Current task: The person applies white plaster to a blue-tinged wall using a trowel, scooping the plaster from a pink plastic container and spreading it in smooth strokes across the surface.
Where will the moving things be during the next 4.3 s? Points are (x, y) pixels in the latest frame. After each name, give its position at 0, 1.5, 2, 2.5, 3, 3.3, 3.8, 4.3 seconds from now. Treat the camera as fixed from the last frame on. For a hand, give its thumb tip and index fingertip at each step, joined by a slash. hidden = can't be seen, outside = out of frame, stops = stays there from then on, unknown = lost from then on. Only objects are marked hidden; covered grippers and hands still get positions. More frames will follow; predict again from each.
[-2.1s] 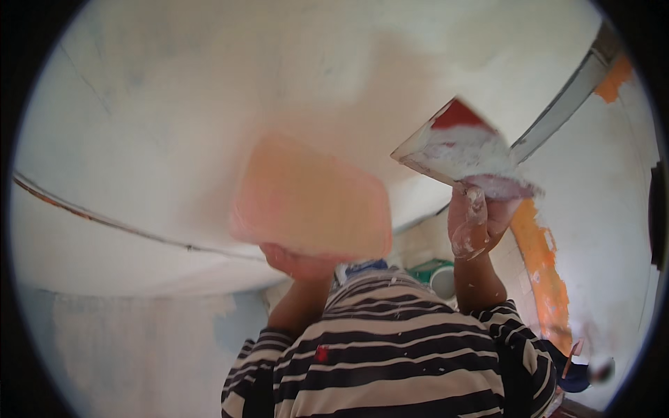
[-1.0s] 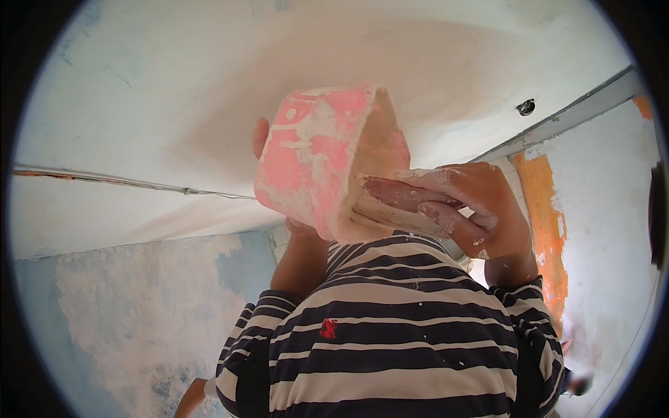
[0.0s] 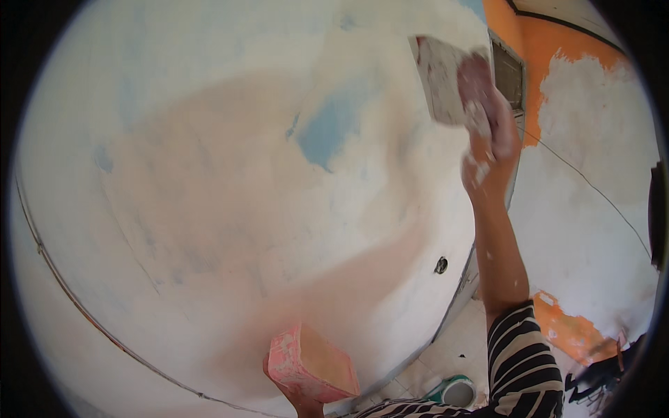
pink plastic plaster container: (310, 364) (310, 354) hidden hidden hidden (309, 356) (330, 343) (337, 331)
red plastering trowel: (450, 80) (355, 45) (288, 134) (339, 92) (421, 20) (298, 163) (295, 139) (301, 92)
right hand: (474, 109)/(477, 84) (380, 83)/(363, 64) (336, 164)/(317, 157) (351, 108)/(335, 94) (427, 63)/(418, 35) (340, 171)/(306, 165) (337, 149)/(304, 131) (333, 136)/(313, 120)

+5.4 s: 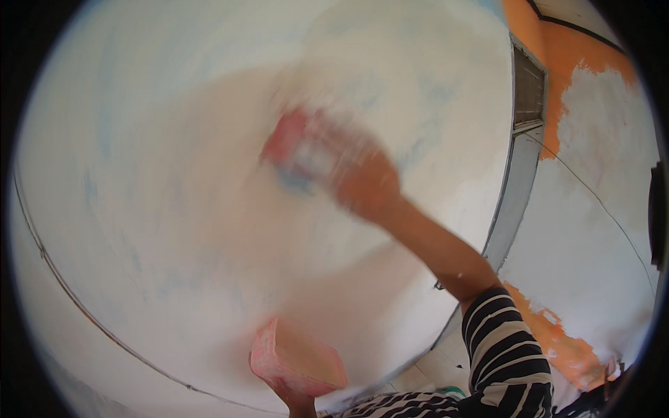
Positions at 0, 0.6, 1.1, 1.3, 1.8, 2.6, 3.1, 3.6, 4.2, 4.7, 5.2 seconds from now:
pink plastic plaster container: (296, 357) (268, 364) (272, 382) (274, 383) (276, 384) (289, 384) (293, 377) (294, 379) (291, 379) (292, 377) (293, 374)
red plastering trowel: (305, 134) (357, 300) (354, 360) (330, 378) (316, 390) (327, 391) (337, 376) (408, 240) (317, 226) (319, 180) (294, 253)
left hand: (269, 381)/(267, 354) (244, 383)/(247, 347) (232, 399)/(236, 352) (227, 399)/(233, 350) (231, 414)/(238, 350) (272, 407)/(267, 365) (276, 398)/(271, 361) (268, 392)/(269, 362) (258, 391)/(271, 365) unknown
right hand: (331, 166)/(303, 146) (374, 322)/(380, 301) (384, 351)/(386, 336) (355, 377)/(339, 374) (330, 390)/(310, 373) (346, 380)/(334, 369) (358, 366)/(341, 345) (423, 264)/(443, 217) (336, 252)/(304, 237) (344, 225)/(311, 210) (327, 279)/(289, 272)

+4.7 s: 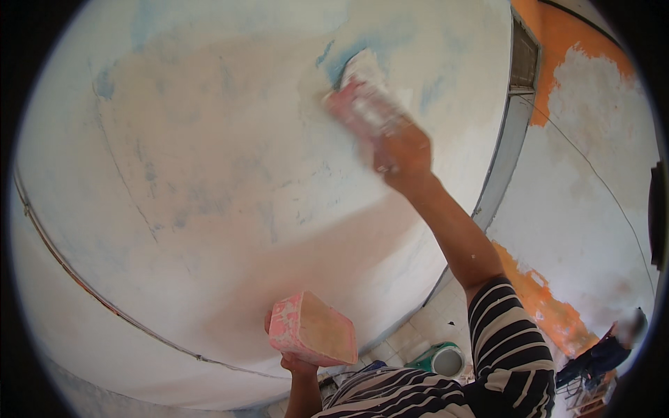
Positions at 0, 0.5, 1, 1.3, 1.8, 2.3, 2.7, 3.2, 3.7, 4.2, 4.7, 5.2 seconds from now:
pink plastic plaster container: (306, 330) (306, 328) (309, 325) (305, 326) (308, 325) (308, 326) (305, 327) (309, 330) (282, 326) (284, 337) (302, 333) (298, 325)
red plastering trowel: (358, 96) (332, 166) (356, 95) (399, 99) (326, 132) (299, 205) (292, 201) (366, 107) (359, 252) (361, 316) (347, 336) (359, 327)
right hand: (376, 142)/(352, 122) (364, 194)/(330, 183) (371, 152)/(345, 128) (383, 128)/(369, 101) (338, 161)/(317, 147) (320, 223)/(291, 222) (313, 225)/(284, 226) (368, 148)/(354, 112) (382, 260)/(382, 224) (389, 316)/(386, 298) (363, 342)/(347, 332) (374, 318)/(367, 302)

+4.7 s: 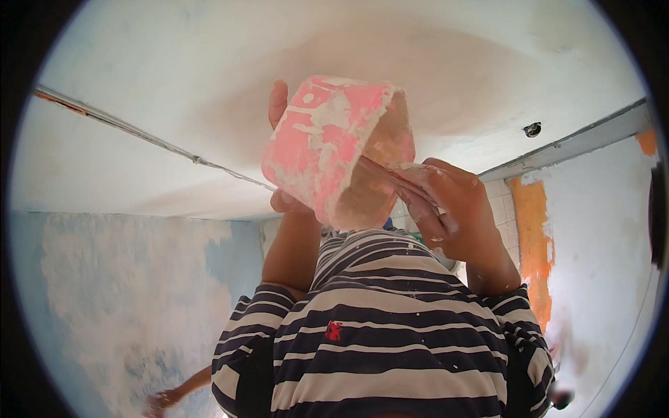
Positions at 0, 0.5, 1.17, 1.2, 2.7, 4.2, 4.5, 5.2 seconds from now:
pink plastic plaster container: (338, 152) (336, 139) (355, 142) (353, 143) (339, 137) hidden hidden (325, 142)
red plastering trowel: (397, 183) (420, 180) (487, 123) (499, 114) outside outside outside hidden
left hand: (275, 184)/(287, 81) (287, 182)/(285, 93) (303, 170)/(325, 124) (301, 168)/(324, 126) (291, 151)/(317, 115) unknown
right hand: (412, 203)/(402, 177) (448, 179)/(446, 152) (519, 142)/(506, 96) (535, 138)/(525, 94) outside outside (376, 16)/outside outside

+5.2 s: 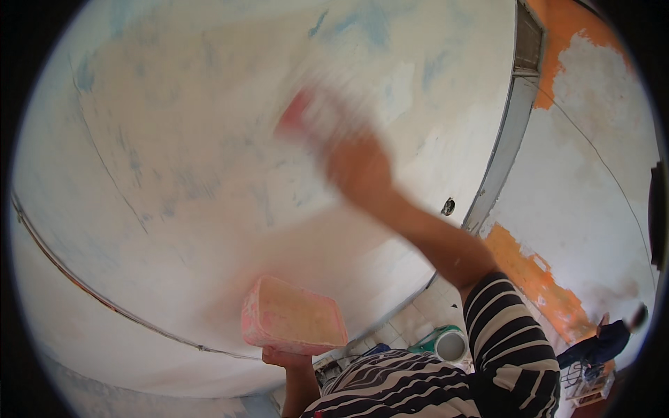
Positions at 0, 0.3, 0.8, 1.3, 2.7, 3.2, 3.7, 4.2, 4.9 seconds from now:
pink plastic plaster container: (293, 317) (292, 317) (292, 314) (288, 317) (293, 329) (300, 325) (306, 318) (315, 310) (316, 311)
red plastering trowel: (316, 113) (412, 55) (363, 46) (322, 127) (358, 309) (346, 325) (363, 322) (373, 309) (371, 50)
left hand: (257, 344)/(262, 311) (258, 343)/(261, 313) (257, 336)/(261, 313) (261, 341)/(262, 318) (272, 350)/(265, 311) (268, 345)/(258, 294) (287, 349)/(271, 289) (286, 338)/(292, 303) (284, 332)/(287, 299)
right hand: (337, 158)/(323, 134) (365, 124)/(355, 100) (371, 97)/(355, 68) (337, 162)/(321, 142) (379, 309)/(373, 287) (366, 327)/(336, 315) (376, 314)/(363, 293) (402, 300)/(375, 273) (379, 96)/(363, 59)

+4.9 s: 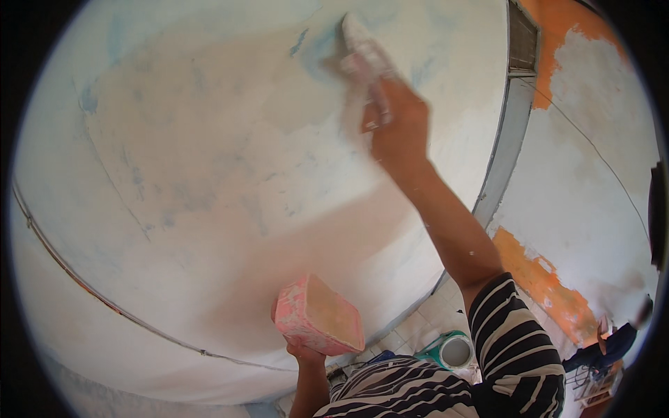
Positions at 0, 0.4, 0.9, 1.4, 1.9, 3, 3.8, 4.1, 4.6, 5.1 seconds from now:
pink plastic plaster container: (318, 316) (316, 315) (313, 312) (312, 316) (306, 325) (313, 331) stops
red plastering trowel: (363, 57) (335, 91) (302, 191) (420, 36) (301, 112) (300, 176) (308, 143) (270, 229) (327, 158) (422, 51)
left hand: (286, 336)/(289, 304) (288, 336)/(283, 304) (283, 333)/(282, 301) (280, 338)/(281, 303) (275, 341)/(286, 314) (287, 351)/(283, 318) (287, 351)/(280, 316) (287, 352)/(283, 316) stops
right hand: (372, 101)/(355, 66) (347, 144)/(331, 117) (329, 190)/(294, 163) (368, 128)/(346, 109) (339, 146)/(321, 119) (308, 226)/(272, 196) (316, 198)/(287, 164) (297, 248)/(266, 225) (361, 183)/(353, 144) (421, 75)/(424, 44)

